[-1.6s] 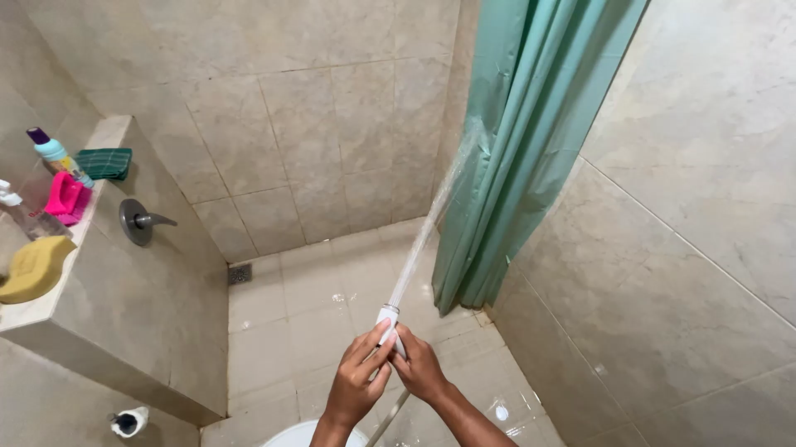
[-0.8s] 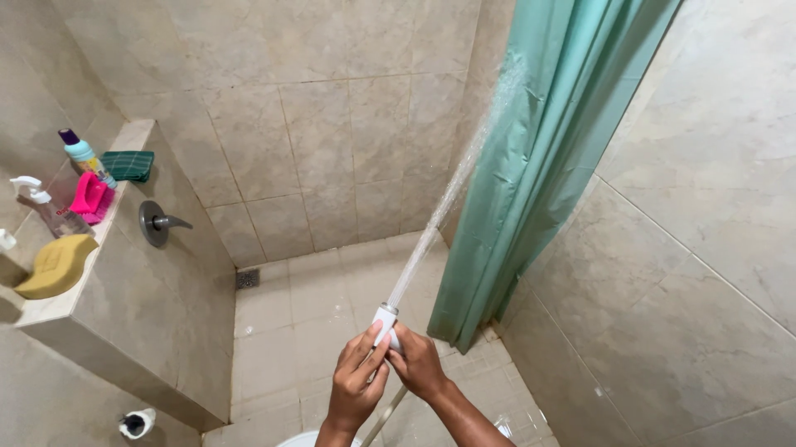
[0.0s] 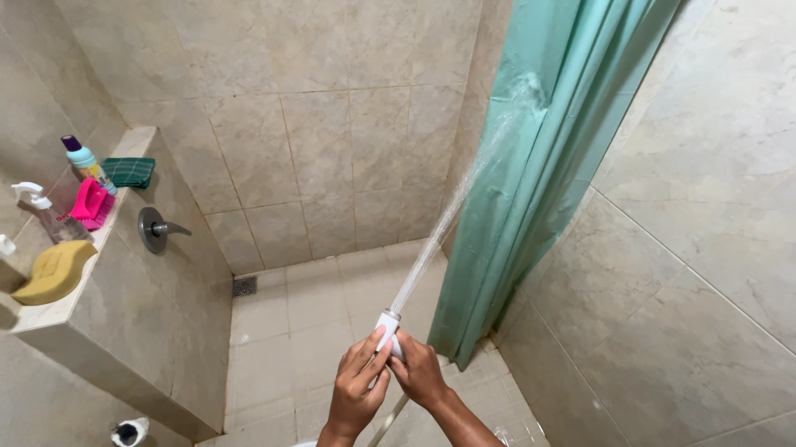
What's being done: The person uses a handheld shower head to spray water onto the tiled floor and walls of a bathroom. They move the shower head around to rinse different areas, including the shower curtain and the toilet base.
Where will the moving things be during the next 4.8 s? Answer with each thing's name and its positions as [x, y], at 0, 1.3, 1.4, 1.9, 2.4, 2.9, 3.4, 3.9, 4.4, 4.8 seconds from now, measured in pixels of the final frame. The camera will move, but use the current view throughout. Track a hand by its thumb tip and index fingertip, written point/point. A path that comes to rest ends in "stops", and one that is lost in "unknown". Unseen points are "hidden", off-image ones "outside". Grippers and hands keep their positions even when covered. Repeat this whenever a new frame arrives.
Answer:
left hand: [382, 367]/[390, 342] [387, 359]/[392, 335] [385, 358]/[391, 333] [389, 357]/[395, 333] [379, 346]/[385, 324] [352, 333]/[358, 308] [339, 325]/[344, 300] [324, 331]/[329, 306] [332, 332]/[332, 320] [337, 329]/[338, 319]
right hand: [390, 356]/[391, 331] [392, 355]/[392, 325] [391, 355]/[391, 324] [391, 355]/[391, 333] [383, 347]/[383, 325] [361, 331]/[363, 304] [349, 321]/[351, 296] [331, 327]/[329, 303] [329, 343]/[324, 321] [335, 341]/[333, 325]

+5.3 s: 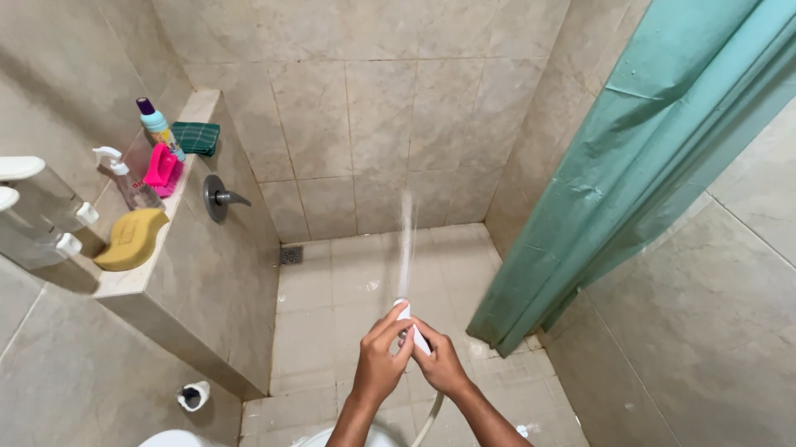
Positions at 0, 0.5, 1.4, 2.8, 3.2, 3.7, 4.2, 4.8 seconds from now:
left hand: [410, 333]/[410, 321] [411, 330]/[409, 306] [394, 330]/[384, 312] [340, 364]/[328, 346] [339, 375]/[328, 357] [349, 378]/[340, 359] [360, 367]/[353, 347] [353, 358]/[346, 338]
right hand: [407, 341]/[405, 316] [409, 340]/[404, 310] [396, 342]/[375, 316] [344, 373]/[321, 348] [345, 385]/[322, 360] [355, 387]/[334, 360] [365, 376]/[347, 347] [356, 365]/[339, 335]

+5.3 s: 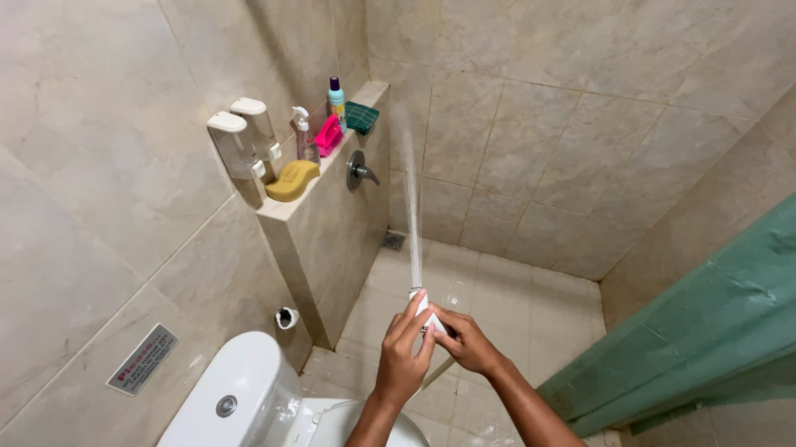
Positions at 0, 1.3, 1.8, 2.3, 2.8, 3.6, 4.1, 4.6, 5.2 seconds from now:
left hand: [431, 331]/[431, 307] [447, 328]/[450, 303] [455, 327]/[457, 304] [458, 335]/[463, 313] [475, 344]/[475, 313] [486, 357]/[487, 327] [491, 354]/[490, 326] [454, 371]/[457, 362] [433, 395]/[422, 385]
right hand: [432, 332]/[426, 301] [447, 328]/[443, 299] [452, 333]/[452, 301] [453, 344]/[457, 313] [459, 354]/[462, 342] [475, 363]/[474, 353] [480, 379]/[478, 361] [462, 383]/[456, 369] [439, 407]/[430, 382]

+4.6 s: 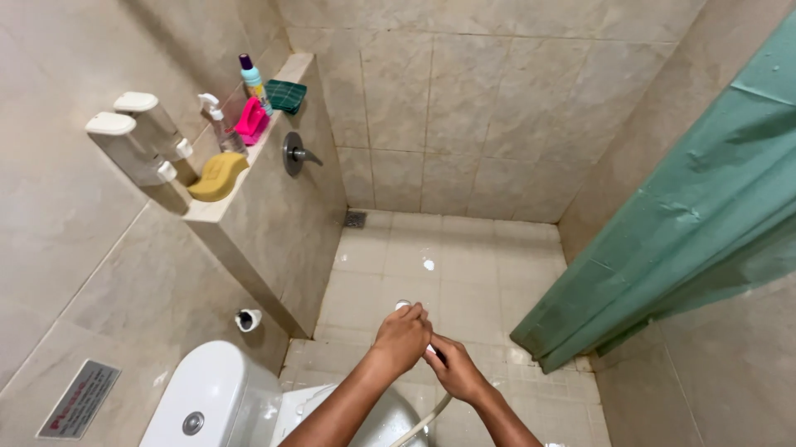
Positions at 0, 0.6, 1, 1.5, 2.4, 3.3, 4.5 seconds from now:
left hand: [416, 338]/[418, 329] [398, 366]/[386, 359] [374, 368]/[362, 360] [343, 365]/[329, 354] [334, 375]/[323, 370] [348, 368]/[336, 361] [375, 347]/[365, 334]
right hand: [423, 350]/[416, 336] [403, 377]/[391, 355] [377, 373]/[364, 356] [345, 366]/[334, 352] [334, 379]/[321, 368] [349, 370]/[342, 358] [376, 349]/[374, 338]

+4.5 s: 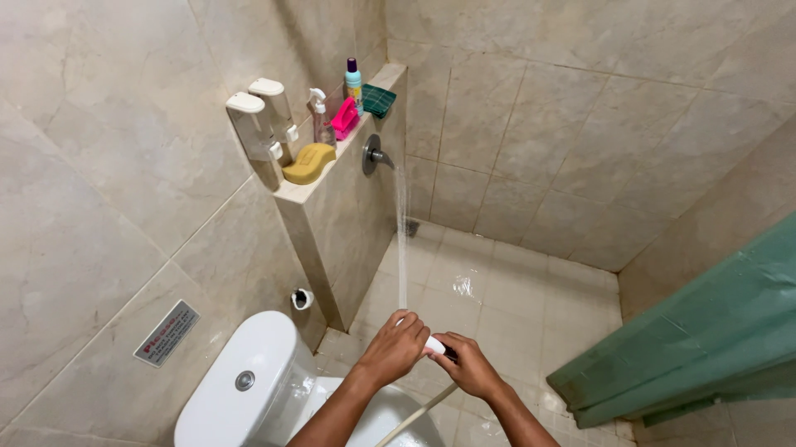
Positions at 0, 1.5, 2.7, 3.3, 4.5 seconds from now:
left hand: [430, 352]/[422, 338] [437, 321]/[431, 308] [482, 329]/[491, 322] [510, 342]/[524, 335] [500, 378]/[514, 356]
right hand: [430, 354]/[429, 343] [438, 327]/[438, 310] [487, 343]/[499, 339] [513, 358]/[524, 356] [495, 372]/[509, 374]

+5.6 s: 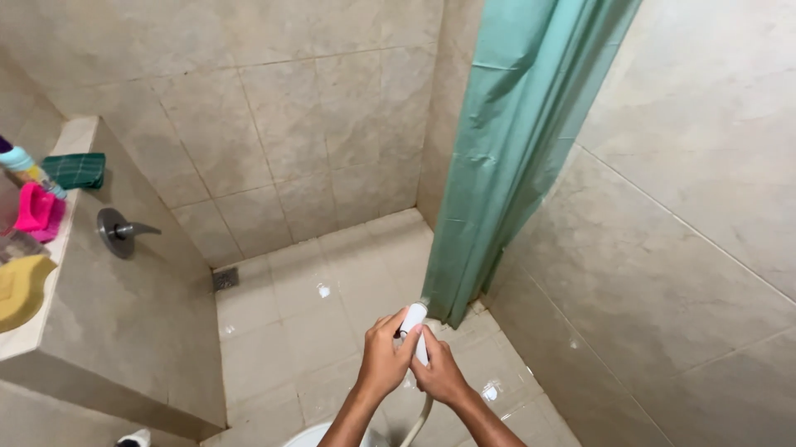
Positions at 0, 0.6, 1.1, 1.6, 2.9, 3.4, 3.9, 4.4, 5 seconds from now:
left hand: [419, 327]/[412, 309] [489, 356]/[485, 332] [486, 377]/[482, 351] [475, 376]/[470, 348] [477, 385]/[471, 357] [512, 381]/[508, 357] [495, 386]/[483, 364] [451, 397]/[437, 376] [433, 386]/[416, 367]
right hand: [404, 348]/[408, 340] [469, 368]/[467, 354] [477, 386]/[476, 365] [462, 380]/[471, 361] [459, 387]/[468, 368] [492, 388]/[490, 374] [483, 407]/[465, 383] [445, 415]/[430, 401] [426, 404]/[419, 394]

